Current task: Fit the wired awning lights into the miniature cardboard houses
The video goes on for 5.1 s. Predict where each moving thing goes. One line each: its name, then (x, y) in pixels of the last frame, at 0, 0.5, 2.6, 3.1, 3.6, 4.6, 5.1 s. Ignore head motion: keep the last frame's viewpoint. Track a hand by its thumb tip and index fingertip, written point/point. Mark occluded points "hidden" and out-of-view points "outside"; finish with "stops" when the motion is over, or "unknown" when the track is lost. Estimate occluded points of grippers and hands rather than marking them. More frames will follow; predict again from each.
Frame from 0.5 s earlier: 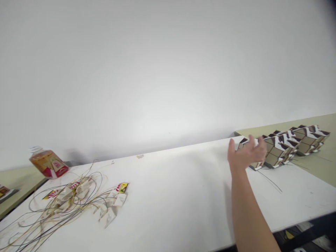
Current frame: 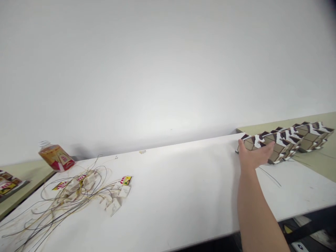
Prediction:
miniature cardboard house: (252, 145) (240, 143) (175, 159) (169, 164) stops
small wired awning light: hidden hidden hidden hidden (107, 131) (158, 142) (163, 153)
right hand: (237, 141)/(273, 141) (232, 142)/(246, 141) (175, 164)/(168, 153) (167, 176)/(161, 163) (164, 176)/(162, 160) (164, 170)/(166, 166) unknown

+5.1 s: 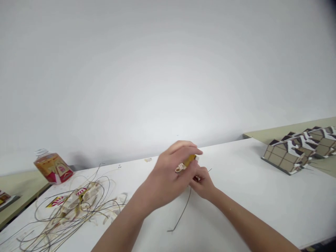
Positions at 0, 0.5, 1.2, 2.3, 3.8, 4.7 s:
small wired awning light: (188, 161) (160, 146) (157, 162) (186, 168) hidden (180, 169)
left hand: (194, 162)/(205, 156) (165, 147)/(172, 142) (162, 161)/(171, 155) (187, 170)/(184, 181) (172, 174)/(173, 184) (173, 170)/(167, 173)

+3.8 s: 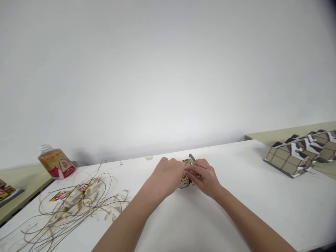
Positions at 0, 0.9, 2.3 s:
left hand: (174, 173)/(174, 182) (175, 168)/(169, 171) (180, 161)/(177, 171)
right hand: (188, 171)/(186, 172) (187, 171)/(181, 169) (189, 164)/(185, 167)

